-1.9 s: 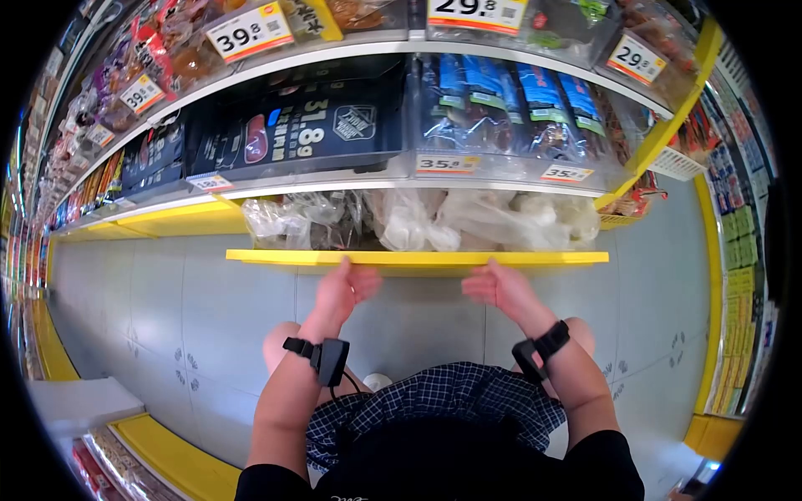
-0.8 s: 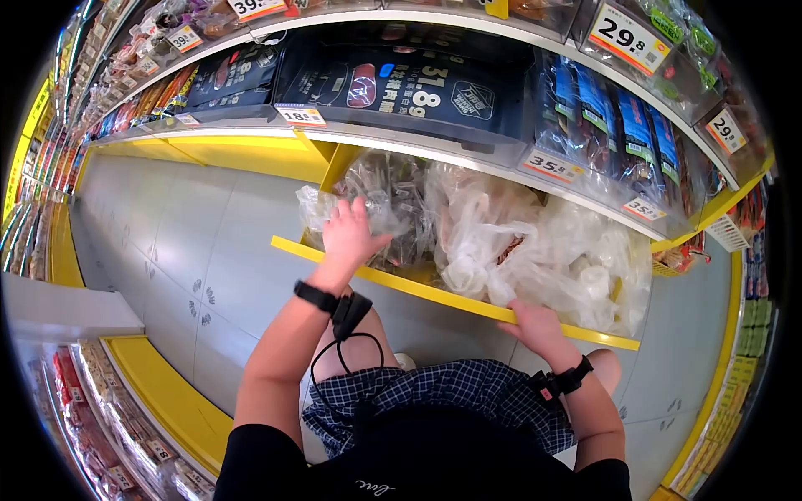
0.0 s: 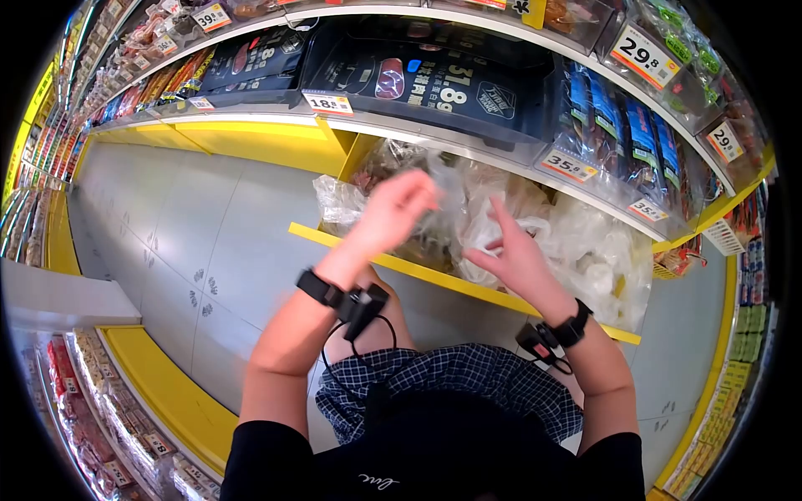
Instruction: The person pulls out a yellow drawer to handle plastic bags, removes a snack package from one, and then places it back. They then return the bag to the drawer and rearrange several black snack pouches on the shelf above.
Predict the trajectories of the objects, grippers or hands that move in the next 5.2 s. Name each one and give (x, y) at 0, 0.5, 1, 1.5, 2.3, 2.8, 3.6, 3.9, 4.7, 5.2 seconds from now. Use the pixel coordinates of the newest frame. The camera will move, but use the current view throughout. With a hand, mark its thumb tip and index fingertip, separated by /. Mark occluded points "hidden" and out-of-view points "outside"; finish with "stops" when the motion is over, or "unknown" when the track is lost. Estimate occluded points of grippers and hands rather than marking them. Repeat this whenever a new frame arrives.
clear bag of red snack packs: (347, 207) (363, 219) (357, 195) (354, 197) (412, 192) (426, 213) (442, 207) (469, 213) (482, 225) (478, 234)
clear bag of green-labelled snack packs: (432, 215) (446, 227) (465, 219) (464, 218) (556, 234) stops
left hand: (445, 204)/(446, 204) (358, 223)/(358, 202) (305, 141)/(308, 148) (271, 133)/(279, 142) (399, 110)/(406, 127) (492, 195)/(489, 189) (337, 108)/(334, 109) (408, 172)/(372, 112) (368, 147)/(374, 156) (514, 296)/(510, 292)
right hand: (472, 241)/(482, 215) (540, 249)/(531, 254) (565, 242)/(557, 242) (563, 241)/(555, 240) (535, 221)/(558, 195) (470, 226)/(464, 214) (571, 191)/(555, 205) (600, 216)/(587, 228) (622, 245)/(606, 256) (630, 254)/(615, 259)

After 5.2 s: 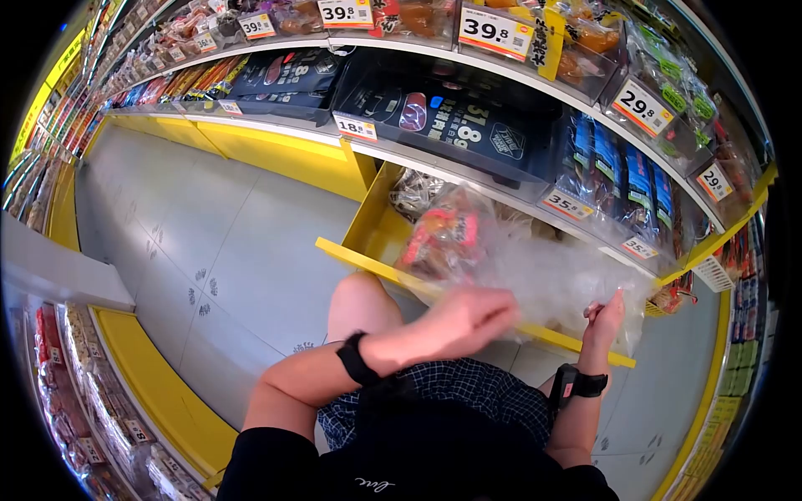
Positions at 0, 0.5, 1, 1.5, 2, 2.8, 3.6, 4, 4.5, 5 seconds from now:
yellow drawer: (461, 303) (461, 303) (461, 303) (461, 303) (483, 312) (476, 329) stops
clear bag of red snack packs: (482, 257) (490, 277) (483, 267) (442, 247) (411, 231) (404, 248) (393, 245) stops
clear bag of green-labelled snack packs: (546, 244) (546, 244) (546, 244) (546, 244) (546, 244) (470, 250) (444, 268) (443, 278) stops
clear bag of silver-edged dark snack packs: (415, 194) (415, 194) (415, 194) (415, 194) (415, 194) (415, 194) (415, 194) (422, 199) (421, 197) (453, 213)
left hand: (511, 311)/(507, 308) (520, 366)/(512, 363) (497, 324)/(493, 276) (421, 274)/(419, 269) (406, 222)/(406, 218) (429, 301)/(411, 292) (430, 293)/(403, 304) (431, 290)/(401, 299) (430, 293)/(405, 301) (426, 291)/(406, 293)
right hand: (618, 286)/(604, 291) (609, 297)/(607, 290) (521, 285)/(506, 279) (492, 291)/(485, 283) (478, 319)/(484, 305) (469, 284)/(472, 259) (452, 239)/(462, 219) (453, 185)/(459, 170) (443, 218)/(444, 219) (476, 235)/(487, 239)

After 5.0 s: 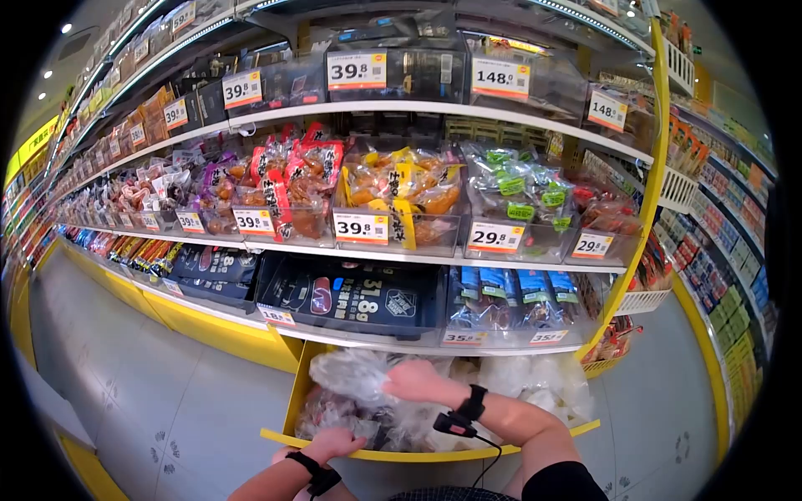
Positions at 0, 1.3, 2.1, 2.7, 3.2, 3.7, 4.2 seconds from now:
clear bag of silver-edged dark snack packs: (360, 376) (405, 420) (400, 414) (402, 415) (415, 419) (396, 427) (397, 406)
left hand: (364, 439)/(350, 444) (365, 431)/(350, 435) (366, 430)/(347, 437) (366, 429)/(347, 436) (409, 431)/(402, 411) (358, 433)/(360, 442) (270, 409)/(286, 431)
right hand: (383, 388)/(396, 388) (422, 413)/(419, 401) (418, 411)/(417, 403) (421, 397)/(424, 397) (439, 391)/(427, 384) (430, 434)/(417, 421) (504, 342)/(492, 345)

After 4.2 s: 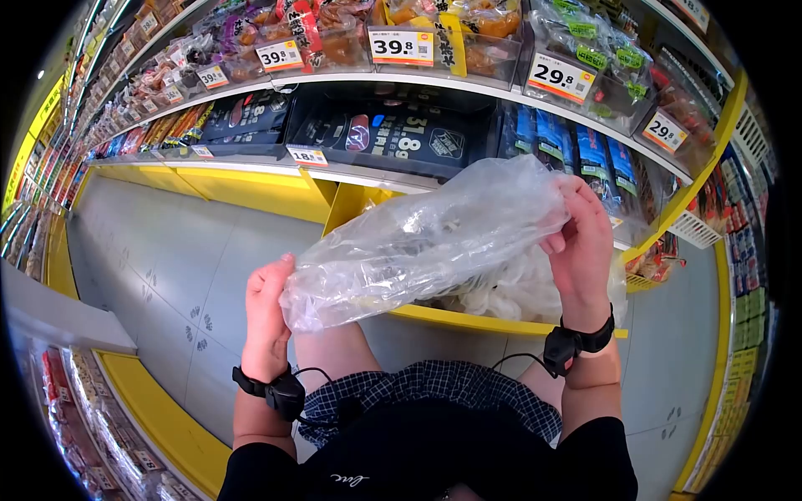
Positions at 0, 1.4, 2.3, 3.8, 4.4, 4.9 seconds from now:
clear bag of silver-edged dark snack packs: (424, 244) (427, 200) (416, 118) (418, 164) (302, 135) (307, 171)
left hand: (277, 250)/(292, 276) (434, 259)/(433, 220) (173, 207)/(216, 225) (336, 296)/(338, 299) (340, 180)/(346, 200) (263, 224)/(285, 142)
right hand: (568, 187)/(553, 187) (427, 248)/(422, 232) (433, 104)/(508, 116) (335, 233)/(331, 284) (368, 168)/(356, 214) (333, 215)/(341, 221)

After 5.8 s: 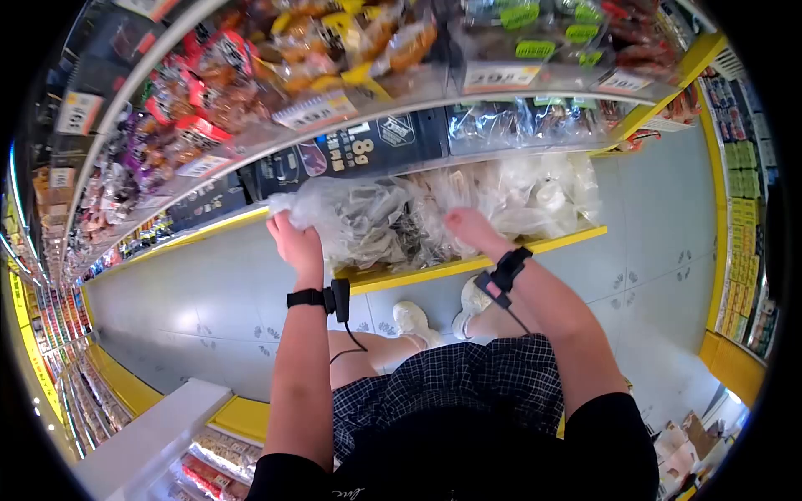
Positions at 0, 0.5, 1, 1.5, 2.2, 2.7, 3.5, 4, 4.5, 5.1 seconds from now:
clear bag of silver-edged dark snack packs: (345, 219) (356, 212) (354, 192) (354, 210) (354, 210) (354, 210) hidden hidden hidden hidden
large whitish bag of brown snack packs: (461, 210) (449, 223) (461, 218) (438, 244) (426, 277) (410, 254) (420, 281) (385, 276) (372, 276) (374, 270)
left hand: (307, 219)/(294, 201) (387, 236)/(382, 193) (360, 185)/(354, 163) (407, 240)/(394, 203) (355, 289)/(362, 282) (364, 259)/(352, 237) (310, 286)/(314, 282) (230, 275)/(232, 263) (238, 334)/(246, 322) (240, 330)/(249, 323)
right hand: (451, 217)/(450, 215) (428, 192)/(440, 164) (508, 191)/(508, 191) (418, 289)/(415, 285) (414, 327)/(408, 308) (430, 271)/(430, 263) (487, 178)/(497, 181) (476, 163)/(490, 148) (437, 294)/(431, 282) (448, 310)/(447, 307)

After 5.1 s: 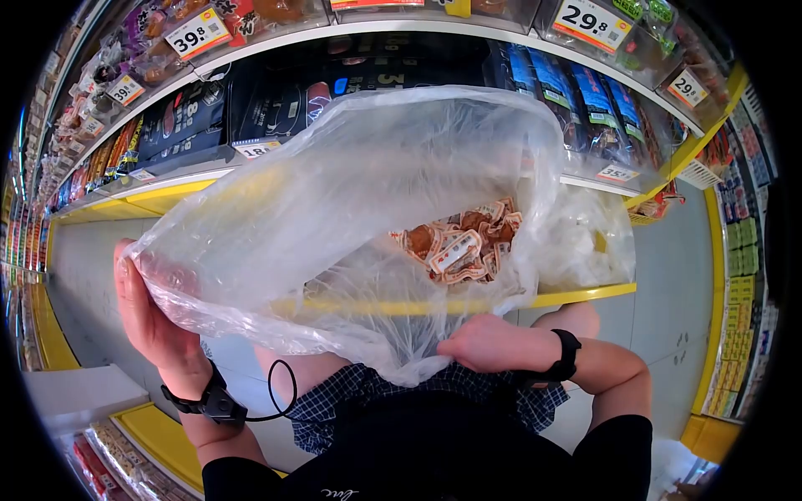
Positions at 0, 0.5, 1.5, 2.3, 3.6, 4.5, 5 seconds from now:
large whitish bag of brown snack packs: (382, 238) (350, 243) (317, 304) (384, 264) stops
orange-and-white snack package: (455, 252) (435, 266) (449, 255) (378, 203) (383, 256) (369, 245) (391, 236)
left hand: (122, 255)/(141, 252) (140, 268)/(152, 254) (207, 277)/(196, 237) (343, 260)/(308, 194) (362, 294)/(374, 253) (353, 276)/(360, 243) (361, 258)/(360, 228)
right hand: (459, 354)/(458, 349) (455, 287)/(453, 271) (441, 245)/(445, 237) (418, 150)/(388, 144) (380, 183)/(377, 200) (374, 166)/(368, 194) (417, 177)/(409, 196)

